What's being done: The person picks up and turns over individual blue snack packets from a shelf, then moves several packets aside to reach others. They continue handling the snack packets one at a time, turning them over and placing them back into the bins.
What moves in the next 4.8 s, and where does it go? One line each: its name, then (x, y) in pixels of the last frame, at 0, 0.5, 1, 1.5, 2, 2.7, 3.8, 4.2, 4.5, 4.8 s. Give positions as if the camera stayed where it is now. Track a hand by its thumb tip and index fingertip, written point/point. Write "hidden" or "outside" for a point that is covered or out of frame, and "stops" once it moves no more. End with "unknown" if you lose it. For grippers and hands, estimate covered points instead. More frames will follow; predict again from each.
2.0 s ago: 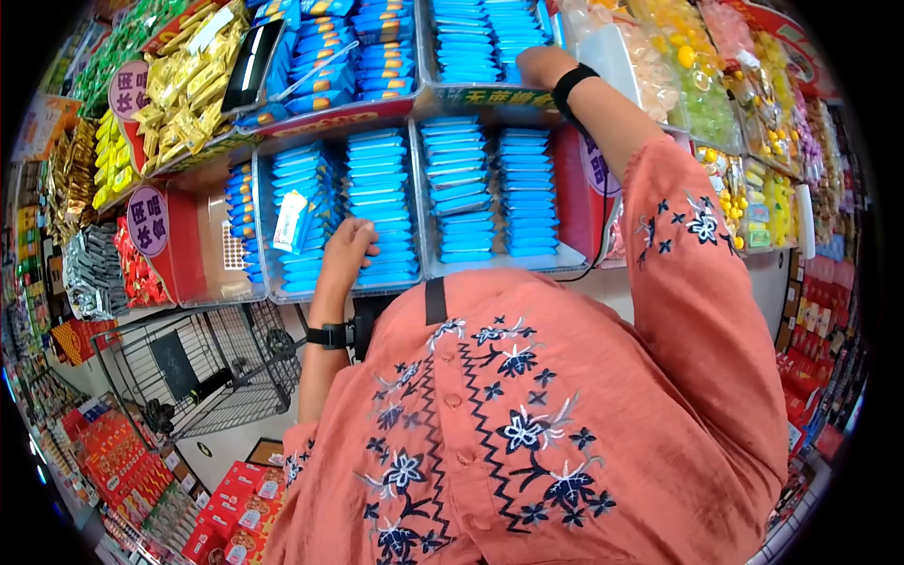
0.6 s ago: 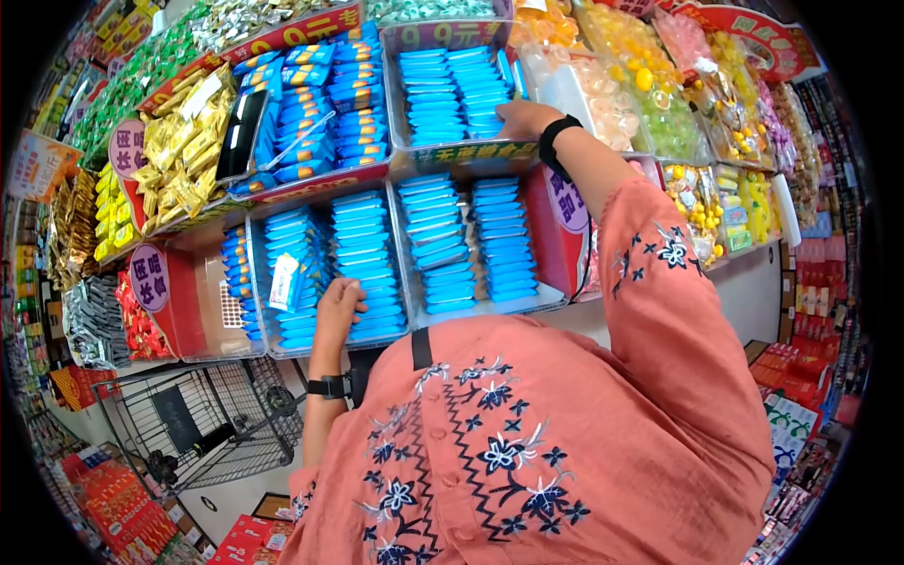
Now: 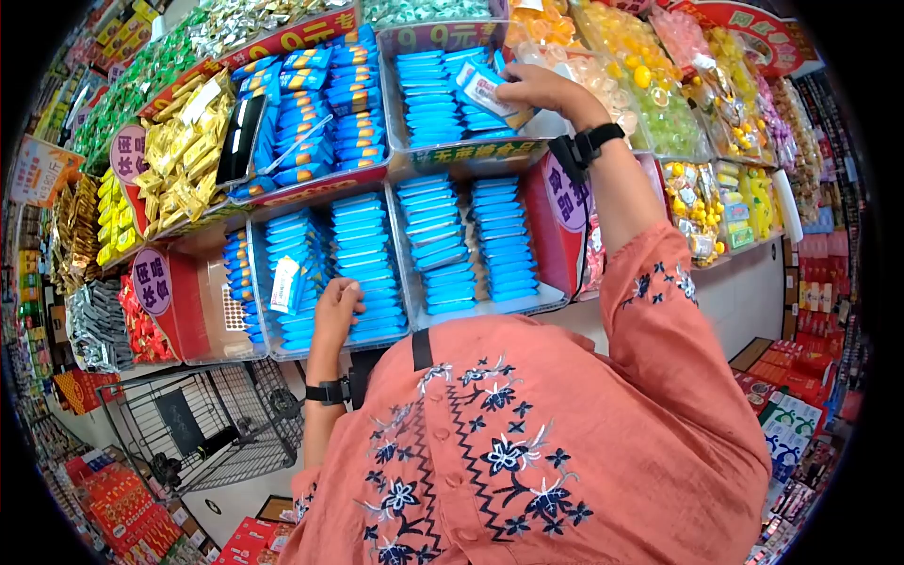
blue and white cracker packet: (490, 92) (380, 231) (362, 252) (358, 257) (343, 236) (360, 233) (437, 267) (436, 267) hidden hidden
blue and white cracker packet: hidden (359, 258) (357, 276) stops
left hand: (354, 284)/(357, 285) (354, 254)/(357, 242) (359, 265)/(345, 255) (357, 269)/(351, 270) (329, 249)/(345, 249) (322, 250)/(342, 245) (351, 263)/(361, 260) (351, 264)/(359, 261) (348, 258)/(349, 254) (353, 254)/(331, 246)
right hand: (495, 97)/(498, 90) (379, 229)/(384, 231) (373, 259)/(384, 255) (373, 258)/(372, 257) (376, 221)/(377, 228) (396, 213)/(400, 221) (457, 267)/(450, 256) (454, 268)/(445, 255) (456, 270)/(448, 250) (445, 266)/(443, 247)

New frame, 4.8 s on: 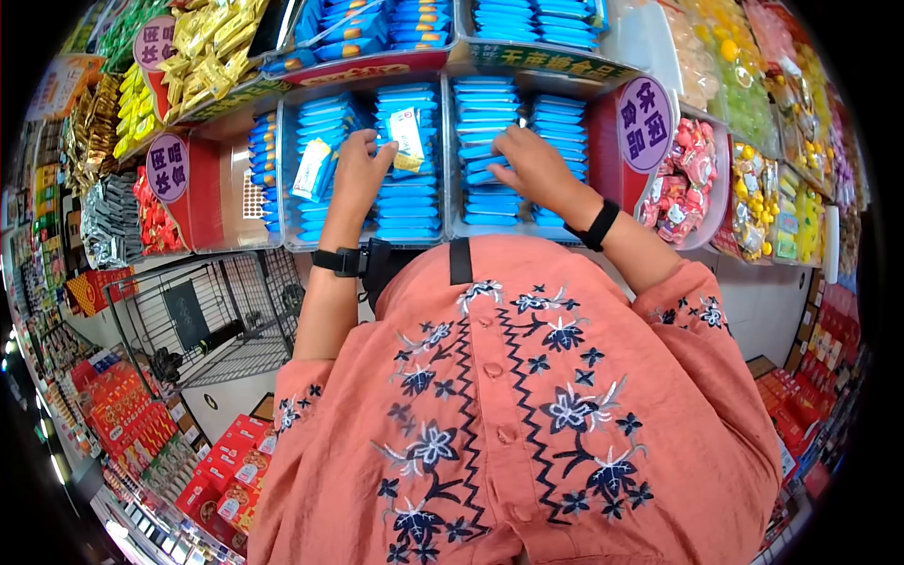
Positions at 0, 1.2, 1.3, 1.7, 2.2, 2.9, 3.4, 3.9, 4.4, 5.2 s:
blue and white cracker packet: (407, 137) (407, 137) (407, 137) (407, 137) (407, 137) (407, 137) (407, 137) (410, 125) (376, 141) (308, 282)
blue and white cracker packet: (483, 162) (400, 116) (402, 115) (406, 116) (443, 152) (482, 184) stops
left hand: (394, 142)/(370, 132) (364, 116)/(373, 123) (364, 117)/(375, 123) (365, 124)/(375, 131) (402, 151)/(407, 154) (389, 154)/(395, 158) (398, 139)/(384, 134) (426, 144)/(396, 113) (374, 140)/(371, 125) (363, 154)/(355, 120)
right hand: (496, 171)/(498, 150) (431, 118)/(425, 117) (434, 113)/(426, 112) (440, 101)/(435, 109) (459, 155)/(457, 151) (506, 192)/(503, 170) (506, 190)/(508, 168) stops

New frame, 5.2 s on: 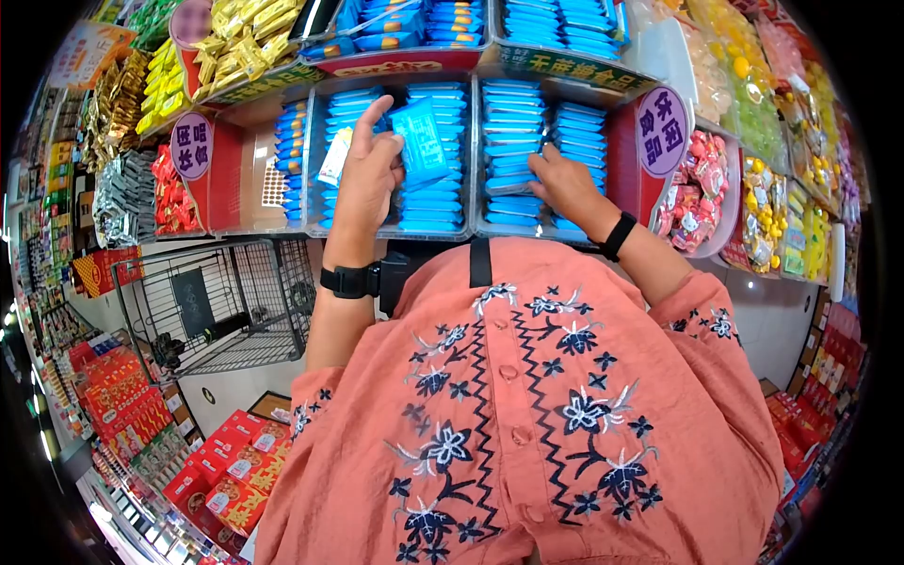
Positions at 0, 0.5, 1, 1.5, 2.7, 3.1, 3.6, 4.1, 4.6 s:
blue and white cracker packet: (420, 143) (445, 154) (484, 170) (468, 190) (473, 180) (540, 168) (520, 194) (509, 197) (536, 192)
left hand: (400, 137)/(392, 106) (415, 158)/(419, 137) (447, 154)/(454, 154) (442, 160)/(448, 168) (448, 174)/(444, 184) (490, 170)/(483, 181) (475, 188)/(471, 191) (488, 196)/(479, 180) (511, 196)/(512, 183)
right hand: (535, 187)/(534, 166) (531, 183)/(533, 169) (496, 159)/(489, 154) (503, 178)/(492, 178) (529, 172)/(510, 177) (578, 218)/(587, 220) (593, 199)/(599, 211) stops

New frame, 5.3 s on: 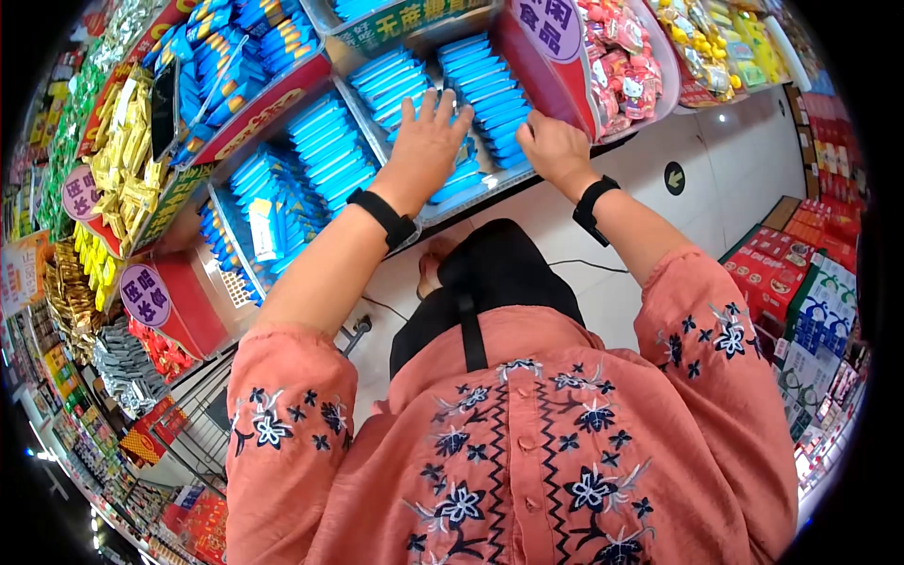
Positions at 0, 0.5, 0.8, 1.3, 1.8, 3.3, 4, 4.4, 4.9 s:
left hand: (446, 150)/(470, 108) (439, 149)/(462, 118) (442, 148)/(461, 119) (449, 177)/(476, 123) (446, 135)/(432, 97) outside outside outside outside

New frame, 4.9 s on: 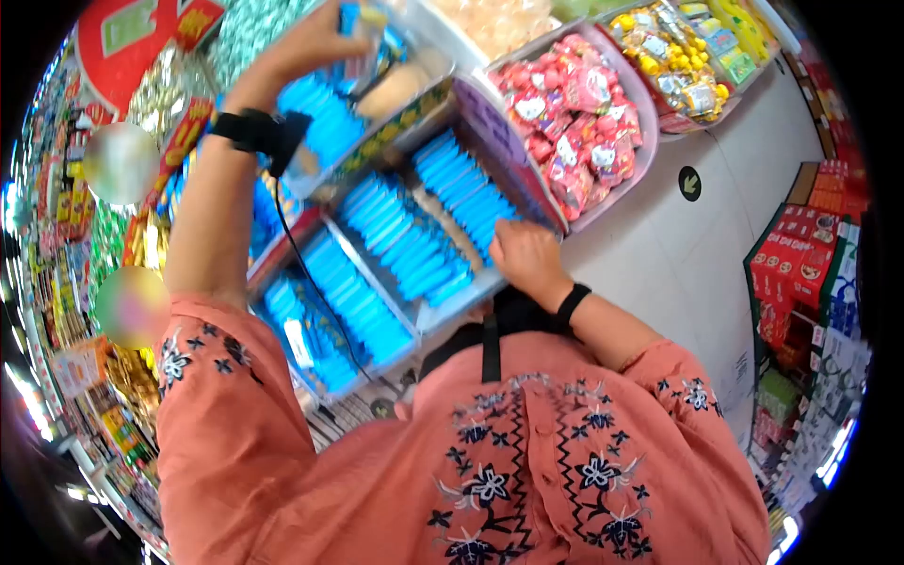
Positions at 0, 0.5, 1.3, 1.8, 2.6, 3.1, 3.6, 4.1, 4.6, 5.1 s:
small stack of blue snack packets: (370, 49) (324, 303) (326, 274) (321, 267) (312, 257) stops
large bunch of blue snack packets: (354, 52) (354, 52) (354, 52) (354, 52) (354, 52) (354, 52) (376, 53) (389, 49) (350, 49) (366, 83)
left hand: (368, 50)/(360, 11) (326, 314)/(303, 284) (325, 279)/(301, 244) (328, 264)/(296, 230) (283, 98)/(252, 62) (368, 65)/(326, 31) (380, 16)/(348, 21) (388, 19)/(355, 30) (352, 17)/(342, 18) (378, 63)/(372, 49)
right hand: (500, 239)/(508, 240) (494, 237)/(501, 230) (495, 235)/(505, 229) (496, 235)/(507, 233) (440, 205)/(438, 197) (458, 194)/(457, 188) (381, 101)/(381, 95) (377, 97)/(374, 95) (376, 77)/(379, 75) (364, 63)/(375, 70)

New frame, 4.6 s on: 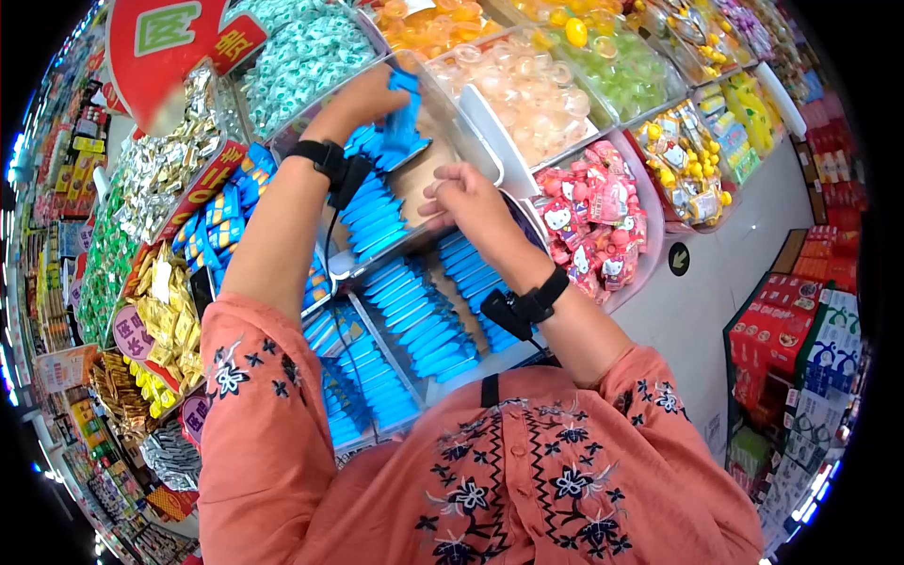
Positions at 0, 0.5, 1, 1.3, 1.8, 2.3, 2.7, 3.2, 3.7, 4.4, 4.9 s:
large bunch of blue snack packets: (397, 127) (406, 164) (405, 150) (403, 154) (398, 126) (375, 239) (360, 348) (356, 367) stops
left hand: (410, 99)/(397, 94) (424, 148)/(417, 129) (388, 115)/(374, 103) (402, 121)/(378, 109) (396, 90)/(378, 88) unknown
right hand: (435, 187)/(433, 177) (415, 155)/(421, 158) (405, 165)/(414, 169) (407, 155)/(411, 162) (407, 123)/(402, 128) unknown

